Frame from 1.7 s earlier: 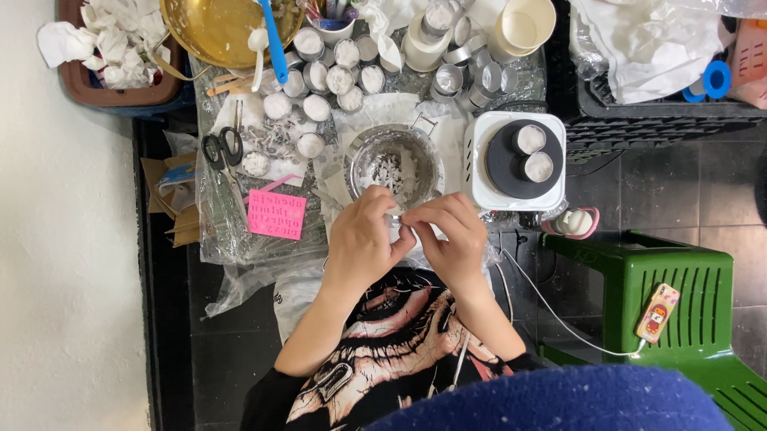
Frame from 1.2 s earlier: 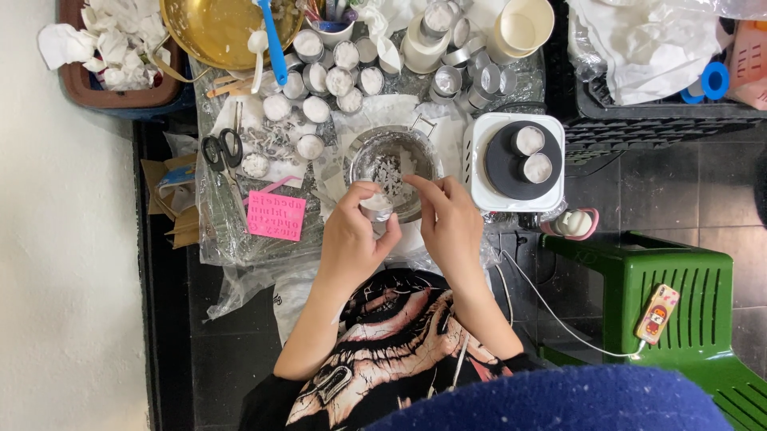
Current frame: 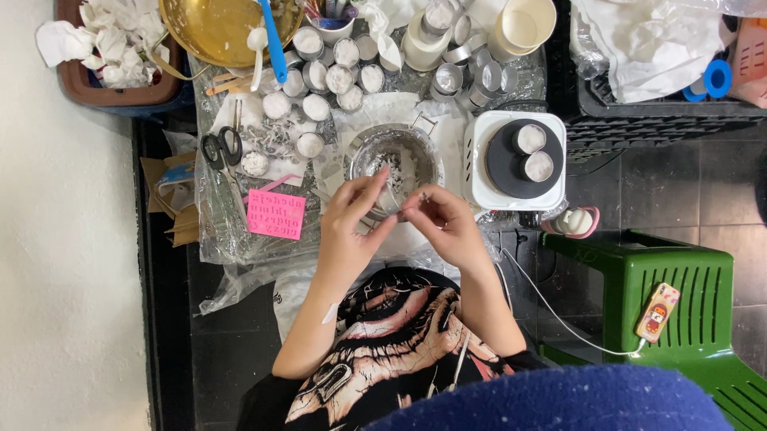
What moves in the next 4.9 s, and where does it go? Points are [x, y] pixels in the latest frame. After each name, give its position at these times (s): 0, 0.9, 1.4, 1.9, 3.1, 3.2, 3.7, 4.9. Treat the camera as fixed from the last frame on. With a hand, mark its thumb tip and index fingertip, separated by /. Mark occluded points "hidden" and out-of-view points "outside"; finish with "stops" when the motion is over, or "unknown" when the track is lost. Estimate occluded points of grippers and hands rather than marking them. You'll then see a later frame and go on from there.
thin metal pick: hidden [402, 184] [407, 195] [413, 188] [398, 201] [393, 203] [403, 198] [402, 197]
left hand: [395, 219]/[386, 170] [391, 208]/[373, 176] [395, 207]/[379, 173] [393, 206]/[379, 171] [391, 205]/[375, 177] [393, 207]/[376, 179] [393, 207]/[372, 181] [397, 219]/[383, 185]
right hand: [408, 213]/[408, 207] [431, 202]/[403, 172] [417, 199]/[415, 190] [418, 191]/[421, 185] [408, 202]/[408, 186] [407, 207]/[405, 199] [416, 200]/[412, 188] [415, 200]/[412, 193]

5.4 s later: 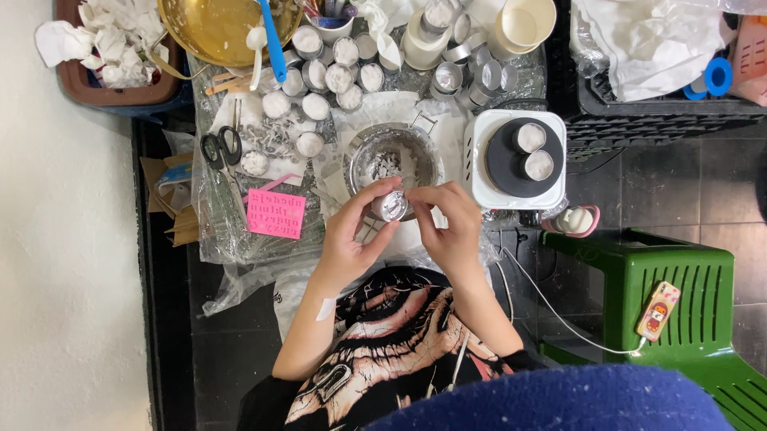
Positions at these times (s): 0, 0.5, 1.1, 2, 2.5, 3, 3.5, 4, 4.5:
right hand: [415, 198]/[413, 193] [417, 201]/[413, 194] [415, 196]/[414, 191] [416, 205]/[411, 195] [401, 218]/[401, 209] [402, 217]/[404, 210] stops

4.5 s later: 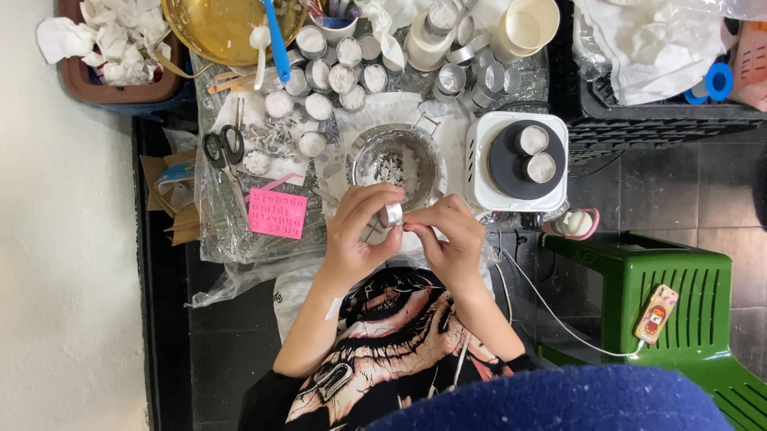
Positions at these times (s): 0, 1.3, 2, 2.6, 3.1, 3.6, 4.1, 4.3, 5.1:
aluminium tealight cup: [392, 214] [386, 201] [379, 182] [388, 195] [392, 191] [391, 192] [377, 188] [382, 194] [374, 186]
left hand: [399, 224]/[397, 196] [402, 215]/[386, 177] [393, 199]/[365, 152] [402, 215]/[388, 167] [391, 209]/[391, 170] [398, 210]/[378, 176] [386, 201]/[379, 169] [385, 203]/[387, 175] [372, 198]/[375, 169]
right hand: [405, 221]/[408, 217] [431, 190]/[428, 183] [416, 189]/[411, 177] [402, 203]/[398, 176] [417, 194]/[405, 175] [408, 207]/[406, 179] [410, 207]/[417, 188] [409, 205]/[409, 199] [421, 189]/[408, 171]

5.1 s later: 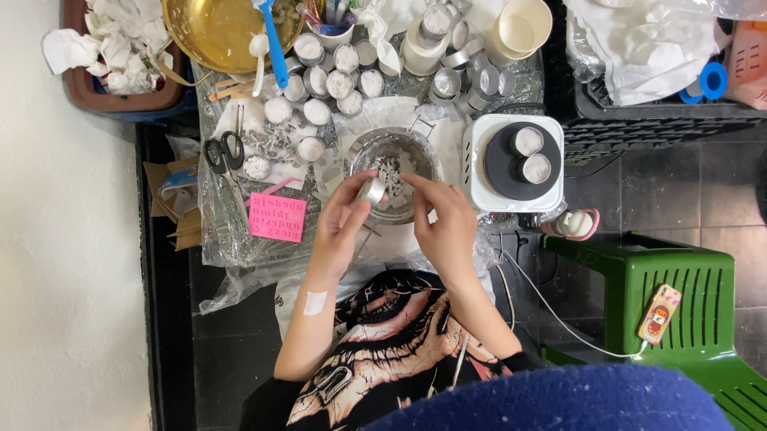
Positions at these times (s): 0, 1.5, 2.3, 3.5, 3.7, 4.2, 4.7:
aluminium tealight cup: [372, 192] [372, 196] [378, 202] [384, 207] [385, 207] [386, 206] [375, 203]
thin metal pick: hidden [398, 190] [393, 212] [398, 214] [399, 213] [395, 215] [390, 218]
left hand: [369, 204]/[373, 175] [363, 202]/[367, 181] [384, 218]/[365, 187] [388, 217]/[381, 194] [385, 219]/[382, 195] [380, 213]/[381, 201] [383, 216]/[366, 185]
right hand: [417, 194]/[405, 177] [407, 196]/[406, 187] [405, 215]/[402, 209] [412, 215]/[407, 208] [412, 214]/[408, 207] [410, 216]/[406, 209] [406, 218]/[402, 213]

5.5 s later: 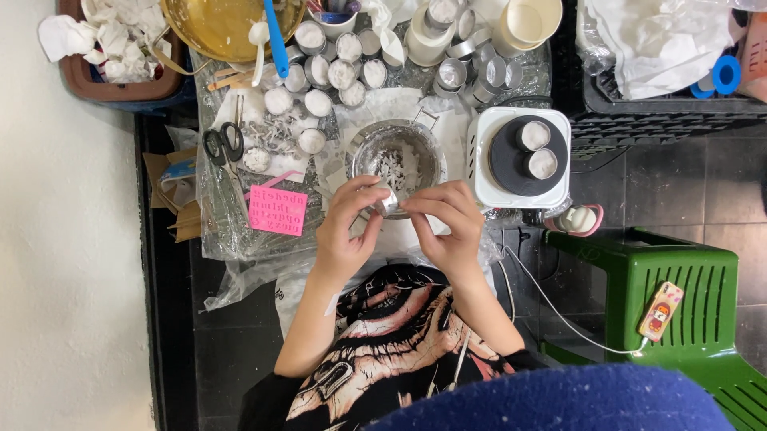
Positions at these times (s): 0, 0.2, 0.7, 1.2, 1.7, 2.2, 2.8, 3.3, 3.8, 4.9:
aluminium tealight cup: [386, 202] [385, 200] [386, 202] [364, 187] [446, 17] stops
aluminium tealight cup: [374, 74] [374, 74] [374, 74] [374, 74] [392, 64] [406, 56] [388, 91] [391, 172] [395, 188] [398, 186]
thin metal pick: [399, 208] [399, 208] [397, 200] [396, 192] [399, 187] [411, 193] [411, 184] stops
left hand: [382, 210]/[375, 191] [390, 213]/[357, 194] [394, 215]/[348, 186] [377, 199]/[339, 146] [457, 39]/outside [417, 67]/[415, 33] [397, 111]/[390, 59] [382, 183]/[388, 148] [390, 208]/[386, 173] [395, 199]/[407, 161]
right hand: [412, 210]/[407, 203] [411, 210]/[407, 203] [418, 196]/[414, 188] [405, 199]/[402, 191] [407, 194]/[408, 189] [429, 202]/[415, 184] [428, 199]/[421, 181] [430, 192]/[419, 180] [423, 191]/[420, 178] [429, 185]/[425, 180]

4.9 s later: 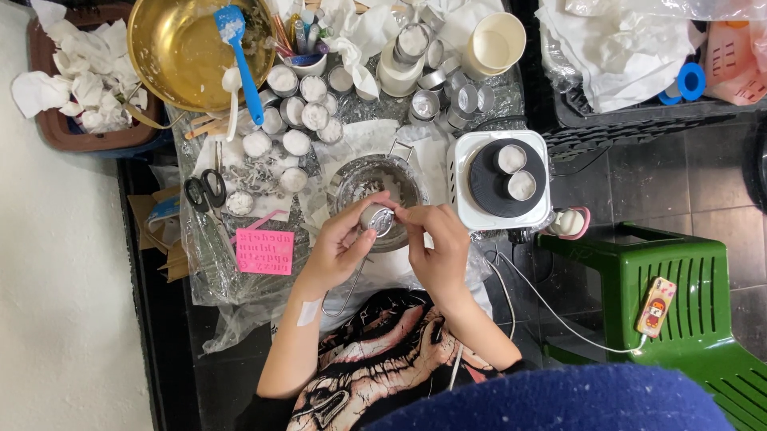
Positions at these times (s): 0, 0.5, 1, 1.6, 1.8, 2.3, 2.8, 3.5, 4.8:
left hand: [376, 232]/[384, 194] [369, 231]/[376, 194] [375, 236]/[380, 195] [385, 243]/[389, 201] [387, 242]/[387, 196] [358, 222]/[372, 192] [362, 225]/[378, 196] [377, 234]/[385, 203] [368, 232]/[380, 201]

